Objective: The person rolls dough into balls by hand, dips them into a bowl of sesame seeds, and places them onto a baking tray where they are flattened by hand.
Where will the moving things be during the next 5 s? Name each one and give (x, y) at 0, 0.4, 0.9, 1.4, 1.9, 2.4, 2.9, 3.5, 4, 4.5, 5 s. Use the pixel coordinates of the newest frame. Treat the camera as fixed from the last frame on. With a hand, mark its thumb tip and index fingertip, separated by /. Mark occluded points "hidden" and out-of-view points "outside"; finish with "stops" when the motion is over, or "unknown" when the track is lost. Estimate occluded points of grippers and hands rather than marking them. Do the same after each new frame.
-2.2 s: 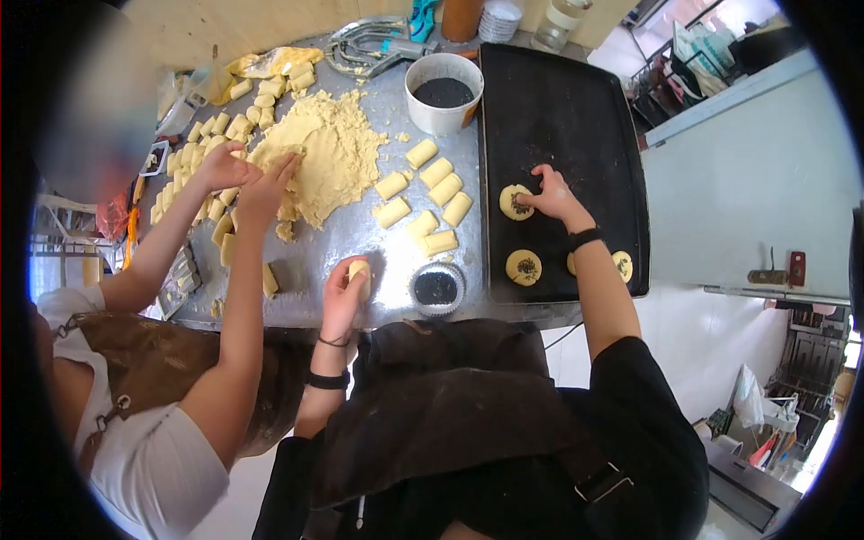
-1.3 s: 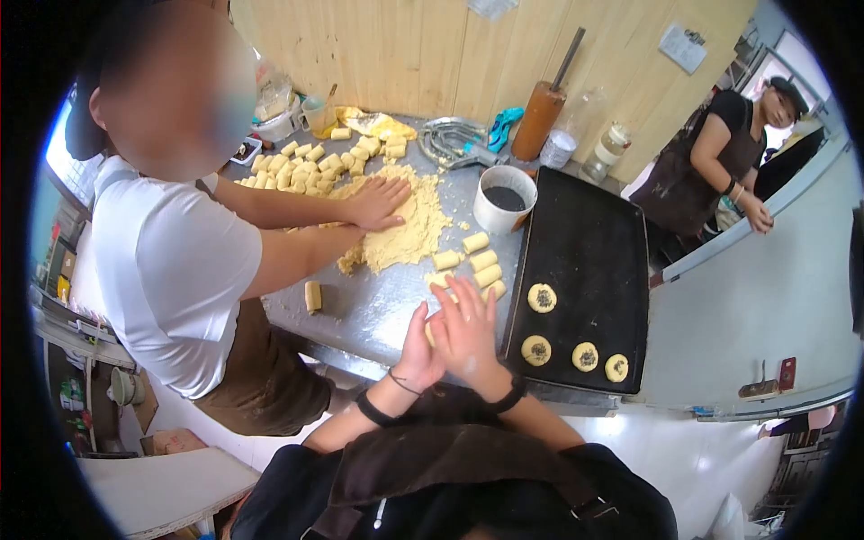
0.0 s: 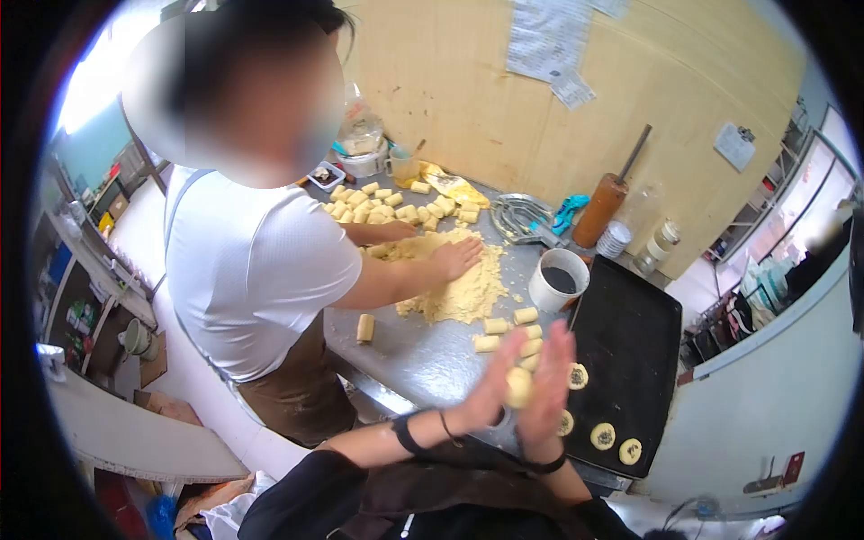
yellow dough piece: (518, 387) (545, 390) (511, 381) (544, 403) (518, 395) (517, 392) (498, 410) (572, 392) (625, 382) stops
left hand: (509, 378)/(519, 335) (531, 393)/(545, 345) (518, 360)/(514, 310) (534, 415)/(538, 357) (521, 381)/(530, 333) (501, 380)/(520, 390) (491, 417)/(502, 405) (518, 394)/(523, 386) (503, 390)/(506, 388) (500, 387)/(502, 387) (522, 395)/(541, 378)
right hand: (542, 393)/(549, 335) (583, 356)/(587, 318) (523, 390)/(519, 355) (564, 370)/(561, 335) (548, 396)/(545, 358) (537, 388)/(545, 348) (568, 402)/(590, 378) (564, 406)/(573, 378) (616, 379)/(632, 362) (618, 362)/(634, 350) (622, 389)/(645, 378)

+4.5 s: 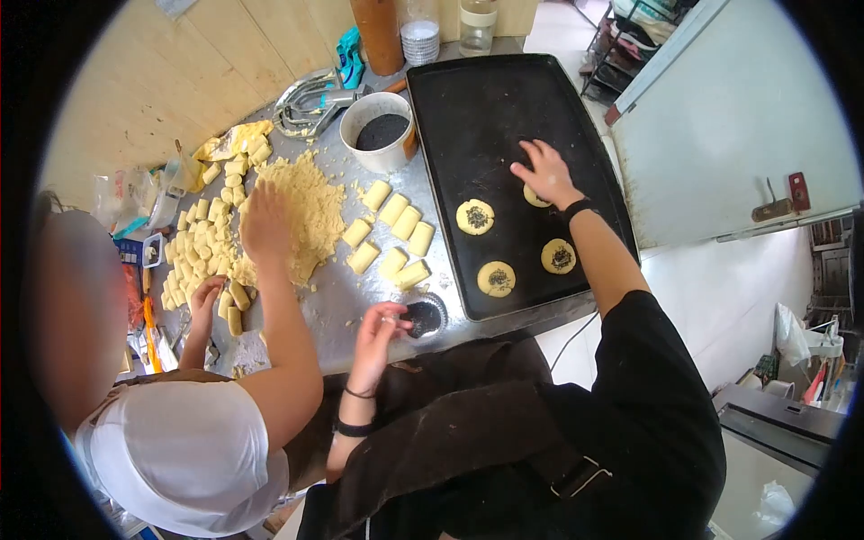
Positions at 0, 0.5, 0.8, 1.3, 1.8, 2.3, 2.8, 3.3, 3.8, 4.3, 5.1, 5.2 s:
yellow dough piece: (412, 274) (412, 274) (412, 274) (413, 275) (414, 276) (415, 277) (393, 315) (433, 317) (476, 307) (477, 293) (430, 310) (406, 314)
left hand: (390, 317)/(397, 308) (429, 291)/(432, 260) (412, 271)/(415, 246) (425, 295)/(429, 278) (428, 293)/(434, 281) (364, 271)/(391, 257) (350, 315)/(370, 304) (390, 389)/(366, 309) (479, 428)/(460, 315) (481, 344)/(457, 256) (410, 313)/(442, 293) (394, 319)/(419, 305)
right hand: (514, 167)/(525, 140) (542, 192)/(563, 161) (542, 188)/(564, 152) (585, 198)/(602, 158) (568, 206)/(586, 162) (372, 287)/(366, 257) (348, 339)/(334, 323) (453, 377)/(392, 278) (488, 336)/(431, 255) (585, 300)/(497, 212) (459, 313)/(431, 251) (492, 281)/(471, 226)

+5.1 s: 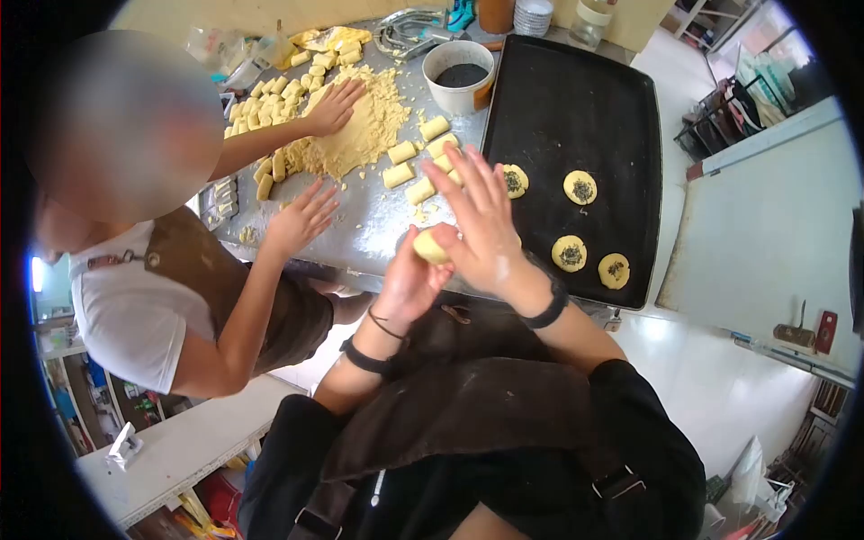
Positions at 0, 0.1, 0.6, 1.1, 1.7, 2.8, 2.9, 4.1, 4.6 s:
yellow dough piece: (432, 244) (411, 241) (429, 251) (467, 261) (630, 201) stops
left hand: (404, 226)/(441, 224) (389, 226)/(417, 226) (432, 261)/(427, 239) (454, 251)/(460, 231) (442, 237)/(456, 237) (403, 211)/(419, 213) (399, 212)/(414, 214) (417, 218)/(425, 198) (416, 200)/(423, 189)
right hand: (431, 227)/(432, 164) (473, 215)/(477, 160) (555, 238)/(562, 198) (463, 288)/(462, 237) (624, 209)/(630, 190) (627, 202)/(663, 168) (626, 201)/(663, 168) (635, 242)/(679, 217) (607, 227)/(655, 190)

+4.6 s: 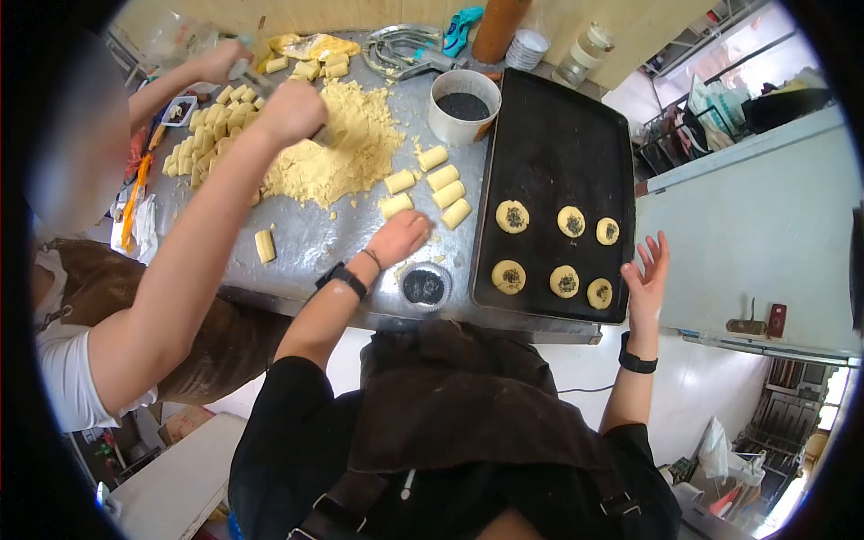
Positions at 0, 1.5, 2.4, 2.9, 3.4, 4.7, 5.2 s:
yellow dough piece: hidden (496, 291) (519, 296) (403, 310) (425, 295) (518, 208) (518, 158)
left hand: (424, 235)/(432, 223) (470, 263)/(500, 251) (502, 296)/(521, 227) (348, 263)/(361, 201) (407, 267)/(432, 247) (457, 260)/(461, 244) (409, 248)/(416, 242)
right hand: (624, 264)/(658, 233) (519, 264)/(509, 217) (555, 257)/(546, 182) (407, 351)/(387, 264) (414, 290)/(415, 225) (521, 222)/(519, 188) (507, 155)/(517, 133)

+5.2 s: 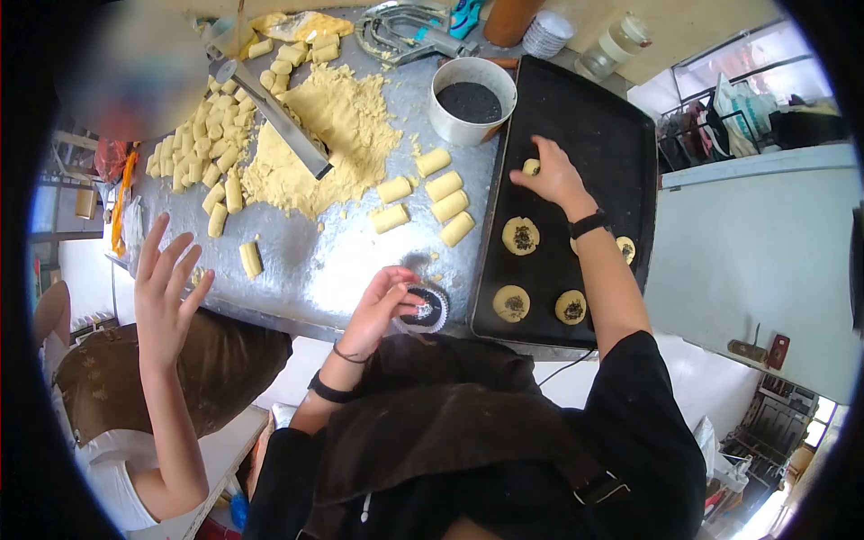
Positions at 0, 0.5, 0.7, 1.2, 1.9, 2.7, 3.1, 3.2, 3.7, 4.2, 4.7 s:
yellow dough piece: (389, 217) (398, 213) (394, 220) (377, 246) (398, 291) (440, 375) (444, 393) (423, 390) (436, 404) (430, 391) (423, 361)
left hand: (402, 285)/(409, 275) (408, 230)/(406, 206) (400, 229)/(398, 210) (381, 236)/(385, 228) (370, 304)/(399, 292) (414, 370)/(440, 307) (409, 417)/(418, 331) (366, 417)/(374, 340) (407, 401)/(415, 309) (358, 409)/(386, 316) (380, 347)/(424, 292)
right hand: (521, 167)/(534, 139) (524, 142)/(536, 125) (532, 171)/(550, 147) (540, 172)/(558, 142) (380, 342)/(372, 311) (442, 403)/(453, 307) (467, 418)/(472, 302) (427, 395)/(426, 307) (454, 471)/(463, 379) (442, 414)/(448, 317) (445, 434)/(450, 325)

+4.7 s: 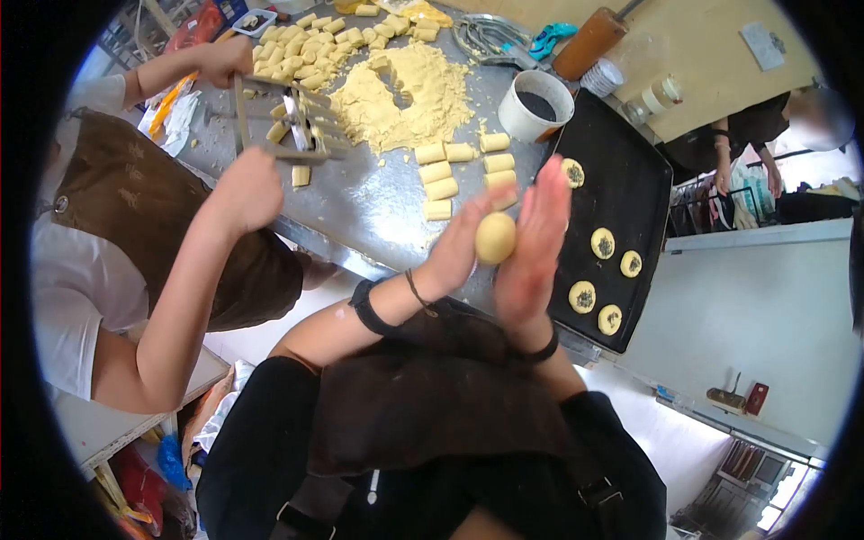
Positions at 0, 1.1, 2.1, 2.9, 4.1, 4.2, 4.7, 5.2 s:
yellow dough piece: (495, 238) (492, 253) hidden (613, 205) (622, 205) stops
yellow dough piece: (437, 209) (437, 209) (437, 209) (437, 209) (453, 211) (467, 227) (470, 249) (472, 273)
left hand: (474, 201)/(508, 185) (493, 249)/(505, 222) (478, 213)/(484, 216) (440, 185)/(439, 175) (460, 192)/(465, 201) (466, 202)/(483, 218) (460, 233)/(479, 236) (468, 242)/(492, 247)
right hand: (548, 243)/(557, 168) (506, 280)/(512, 228) (603, 175)/(620, 164) (613, 204)/(630, 193) (556, 245)/(575, 212) (505, 242)/(525, 206) (455, 254)/(455, 231) (498, 235)/(486, 208)

